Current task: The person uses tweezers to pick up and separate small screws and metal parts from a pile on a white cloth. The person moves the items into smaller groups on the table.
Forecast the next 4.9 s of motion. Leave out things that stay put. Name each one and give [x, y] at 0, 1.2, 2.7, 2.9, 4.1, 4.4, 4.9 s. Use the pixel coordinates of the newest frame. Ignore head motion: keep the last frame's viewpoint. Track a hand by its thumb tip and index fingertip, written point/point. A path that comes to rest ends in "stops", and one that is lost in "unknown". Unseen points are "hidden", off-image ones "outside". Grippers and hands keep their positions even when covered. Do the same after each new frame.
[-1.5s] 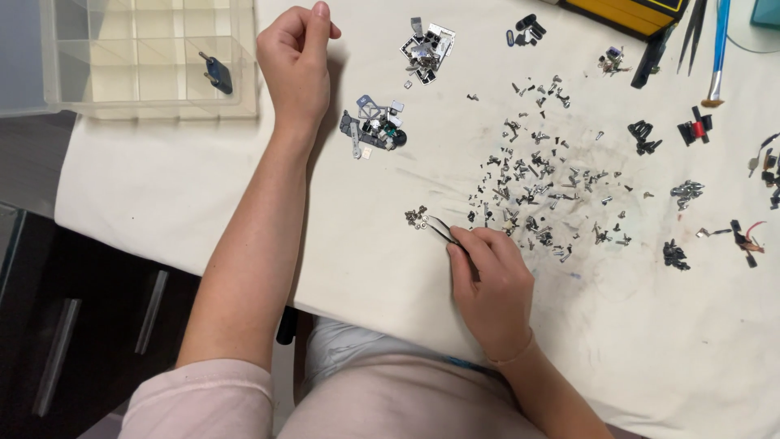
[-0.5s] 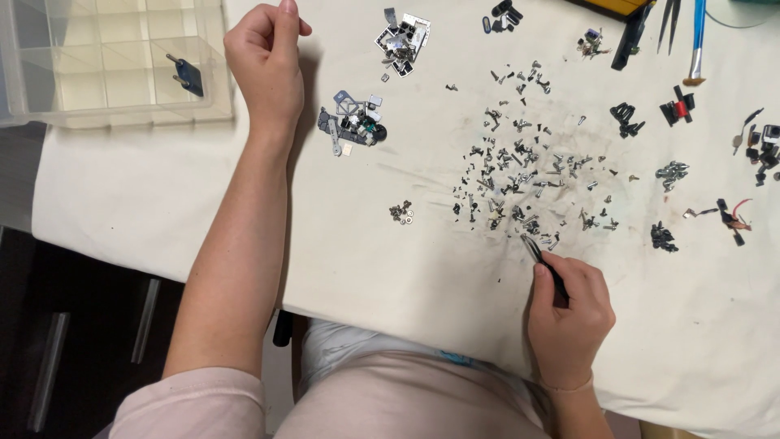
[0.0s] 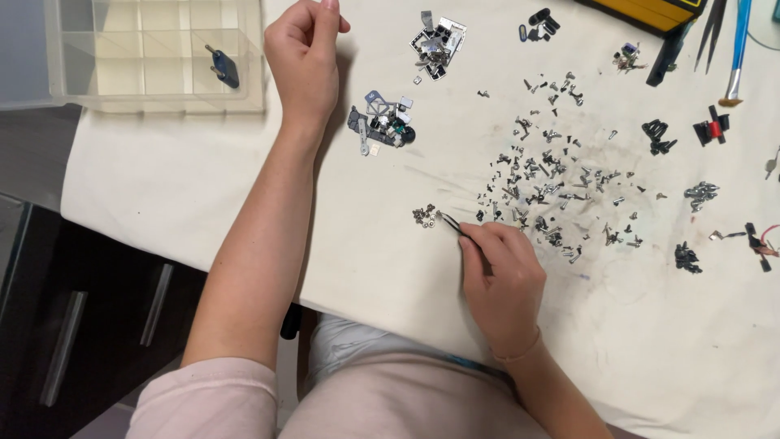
black curved tweezers: [463, 234] [582, 279] [463, 227] [538, 242] [633, 270] [663, 257] [649, 243]
right hand: [471, 237]/[464, 228] [577, 275]/[580, 265] [467, 229]/[460, 218] [525, 248]/[526, 222] [637, 274]/[641, 261] [662, 260]/[669, 243] [652, 244]/[652, 230]

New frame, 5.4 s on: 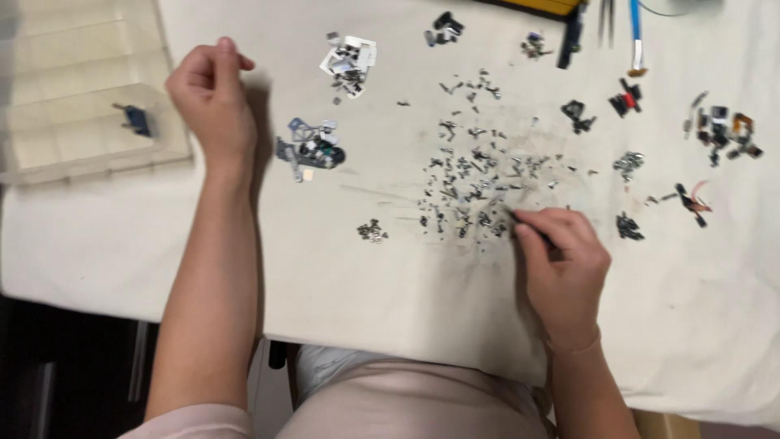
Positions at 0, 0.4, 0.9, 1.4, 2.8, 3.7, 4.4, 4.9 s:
black curved tweezers: [531, 228] [406, 237] [569, 250] [574, 251] [494, 200] [522, 110] [532, 115] [537, 110]
right hand: [522, 223]/[519, 212] [415, 235]/[406, 229] [570, 255]/[573, 240] [577, 254]/[575, 242] [487, 200]/[481, 187] [524, 112]/[517, 100] [531, 115]/[525, 106] [539, 112]/[528, 101]

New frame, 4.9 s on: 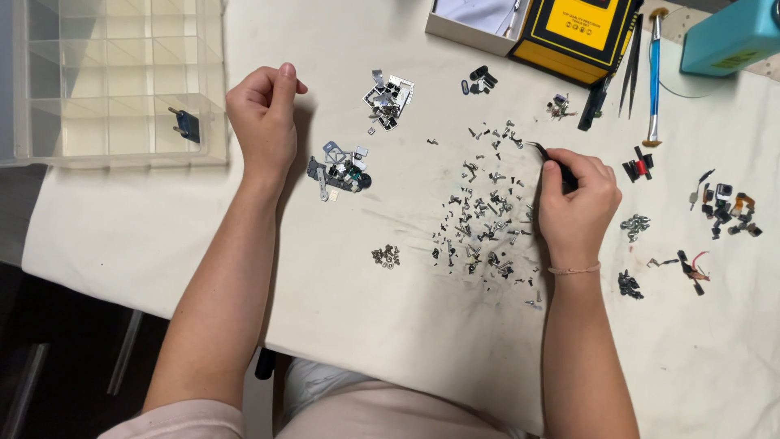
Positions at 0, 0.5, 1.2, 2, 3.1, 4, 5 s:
black curved tweezers: [555, 162] [546, 162] [603, 211] [551, 235] [497, 252] [492, 242] [389, 225]
right hand: [556, 165]/[547, 153] [549, 164]/[543, 155] [601, 208]/[599, 200] [554, 239]/[546, 229] [497, 254]/[490, 244] [491, 240]/[485, 234] [396, 228]/[388, 226]

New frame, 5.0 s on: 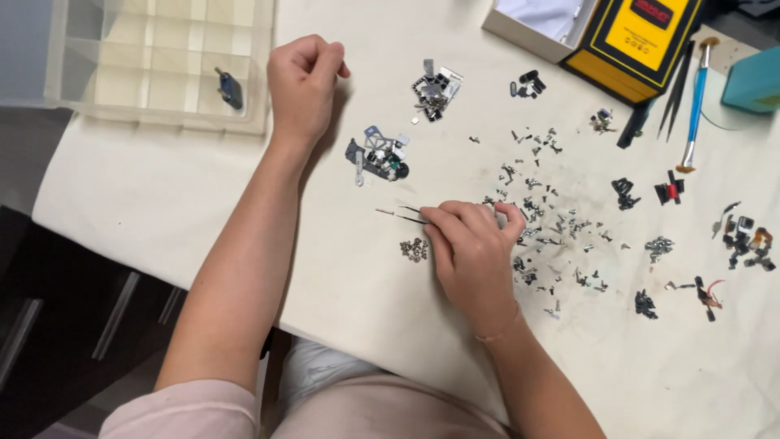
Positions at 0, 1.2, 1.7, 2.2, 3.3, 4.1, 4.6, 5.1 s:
black curved tweezers: [424, 217] [582, 248] [411, 207] [537, 230] [549, 240] [482, 110] [570, 213] [590, 290]
right hand: [430, 221]/[422, 218] [581, 244]/[576, 237] [430, 205]/[409, 210] [543, 232]/[539, 218] [554, 239]/[547, 230] [486, 117]/[480, 102] [578, 222]/[574, 207] [587, 284]/[583, 277]

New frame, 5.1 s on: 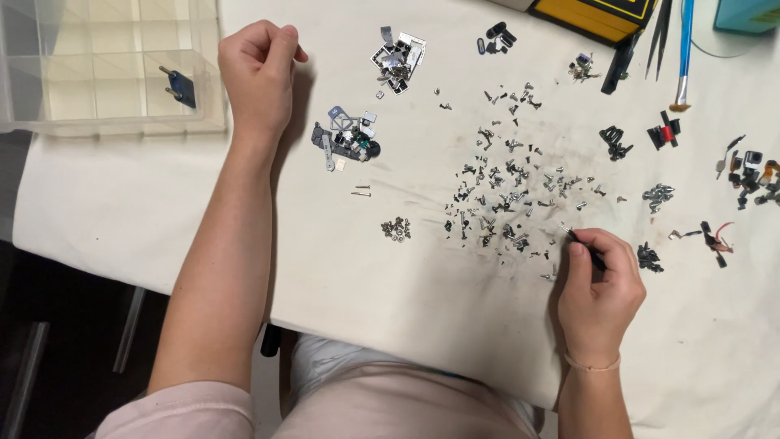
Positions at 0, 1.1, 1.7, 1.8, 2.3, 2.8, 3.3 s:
black curved tweezers: [587, 250] [676, 273] [672, 286] [673, 293] [554, 243] [542, 240] [398, 193]
right hand: [584, 245]/[579, 237] [696, 277]/[720, 283] [680, 286]/[707, 292] [674, 302]/[708, 301] [567, 247]/[555, 235] [557, 243]/[546, 233] [421, 195]/[401, 191]

